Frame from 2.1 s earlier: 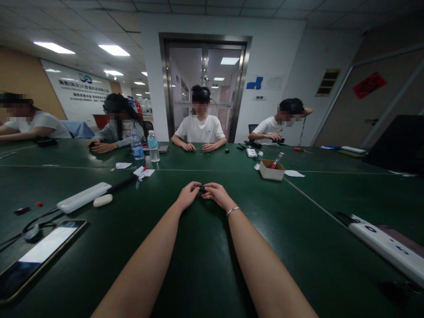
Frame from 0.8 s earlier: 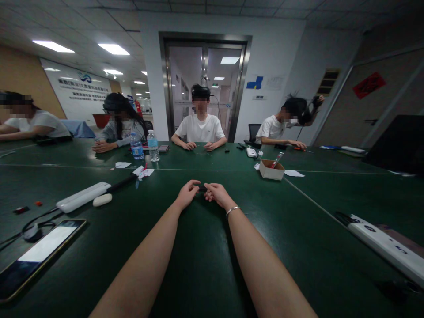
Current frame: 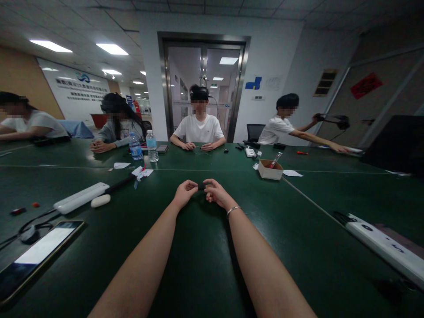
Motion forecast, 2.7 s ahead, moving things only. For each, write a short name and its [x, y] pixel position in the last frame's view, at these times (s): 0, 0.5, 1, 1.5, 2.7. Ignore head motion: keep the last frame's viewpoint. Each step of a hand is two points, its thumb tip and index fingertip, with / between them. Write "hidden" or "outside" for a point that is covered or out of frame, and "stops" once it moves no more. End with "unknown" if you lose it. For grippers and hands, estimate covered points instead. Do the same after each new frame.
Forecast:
right hand: [203, 187]/[204, 183] [203, 184]/[202, 187] [200, 192]/[200, 185] [199, 194]/[197, 189] [198, 197]/[196, 193]

